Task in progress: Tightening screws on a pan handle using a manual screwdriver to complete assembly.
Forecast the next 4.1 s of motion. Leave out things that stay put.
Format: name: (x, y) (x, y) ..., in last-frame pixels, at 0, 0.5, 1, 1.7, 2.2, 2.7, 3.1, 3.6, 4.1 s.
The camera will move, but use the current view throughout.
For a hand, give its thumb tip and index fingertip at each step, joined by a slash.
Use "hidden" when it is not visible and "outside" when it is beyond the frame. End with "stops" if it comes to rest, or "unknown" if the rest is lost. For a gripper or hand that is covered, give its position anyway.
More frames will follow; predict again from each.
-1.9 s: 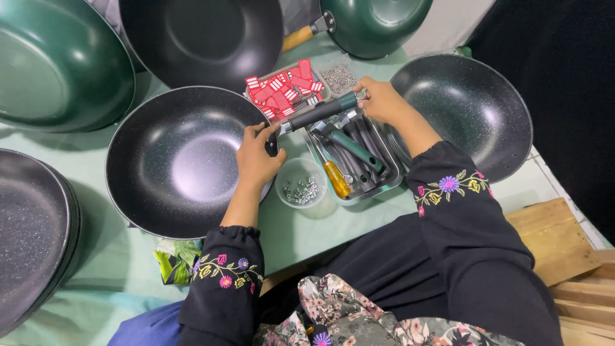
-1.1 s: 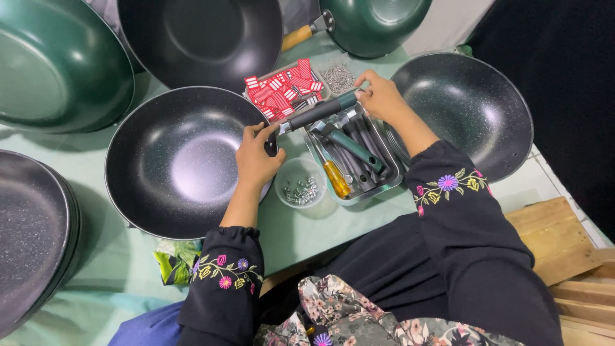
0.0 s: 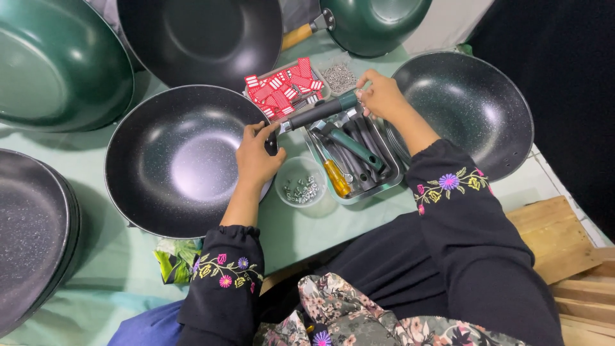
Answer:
right hand: (360, 95)/(358, 90) (363, 101)/(358, 91) (359, 94)/(358, 95) (363, 97)/(359, 97) (360, 97)/(359, 92) (362, 101)/(360, 91) (361, 94)/(357, 95) (359, 89)/(358, 97) (356, 90)/(361, 103)

